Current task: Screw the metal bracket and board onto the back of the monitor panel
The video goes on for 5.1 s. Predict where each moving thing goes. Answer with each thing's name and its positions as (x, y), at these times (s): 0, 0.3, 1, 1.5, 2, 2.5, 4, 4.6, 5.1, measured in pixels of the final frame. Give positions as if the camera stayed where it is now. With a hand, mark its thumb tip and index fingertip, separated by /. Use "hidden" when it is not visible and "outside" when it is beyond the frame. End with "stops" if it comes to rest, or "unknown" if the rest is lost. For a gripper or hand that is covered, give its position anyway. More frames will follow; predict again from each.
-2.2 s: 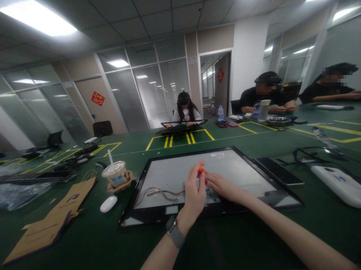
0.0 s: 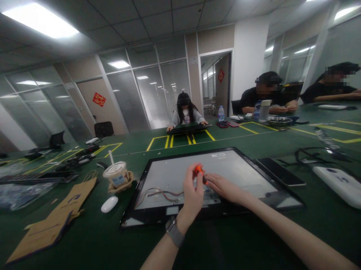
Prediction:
orange and black screwdriver: (203, 178) (205, 179) (185, 176) (187, 177) (186, 177) (186, 179) (187, 180) stops
left hand: (199, 172)/(200, 166) (205, 176)/(206, 166) (186, 169)/(180, 161) (191, 172)/(186, 164) (188, 171)/(186, 164) (181, 164)/(187, 162) (188, 168)/(189, 168) (183, 167)/(187, 165) (186, 167)/(191, 165)

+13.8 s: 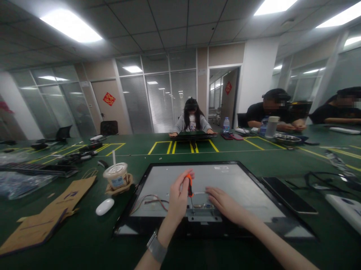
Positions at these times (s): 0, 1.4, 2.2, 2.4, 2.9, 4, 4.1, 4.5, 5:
left hand: (187, 178)/(192, 171) (188, 178)/(192, 171) (187, 178)/(191, 173) (188, 178)/(189, 168) (190, 179)/(192, 169) (193, 181)/(192, 178) (194, 181)/(193, 179) stops

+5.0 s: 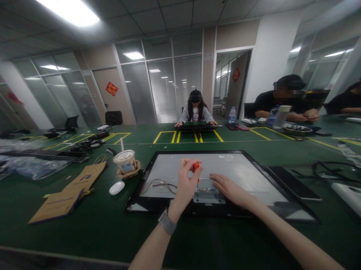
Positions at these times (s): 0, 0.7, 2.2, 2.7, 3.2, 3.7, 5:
left hand: (200, 167)/(201, 164) (191, 163)/(199, 161) (201, 167)/(201, 165) (200, 167)/(201, 165) (201, 168)/(201, 162) (196, 166)/(201, 162) (195, 166)/(198, 156)

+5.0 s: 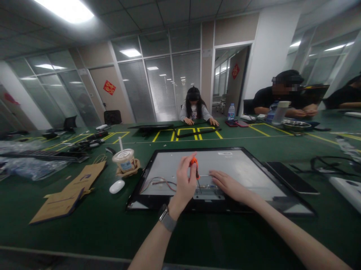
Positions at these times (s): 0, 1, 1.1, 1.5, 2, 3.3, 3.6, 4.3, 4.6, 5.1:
orange and black screwdriver: (197, 173) (210, 174) (210, 175) (208, 174) (210, 174) (209, 175) (209, 176) (208, 174) (209, 175) (211, 177)
left hand: (194, 164)/(197, 154) (206, 168)/(209, 161) (207, 168)/(210, 163) (203, 166)/(207, 160) (204, 166)/(210, 160) (202, 167)/(208, 159) (209, 169)/(210, 163) (203, 166)/(207, 160) (207, 168)/(210, 164) (209, 169)/(211, 165)

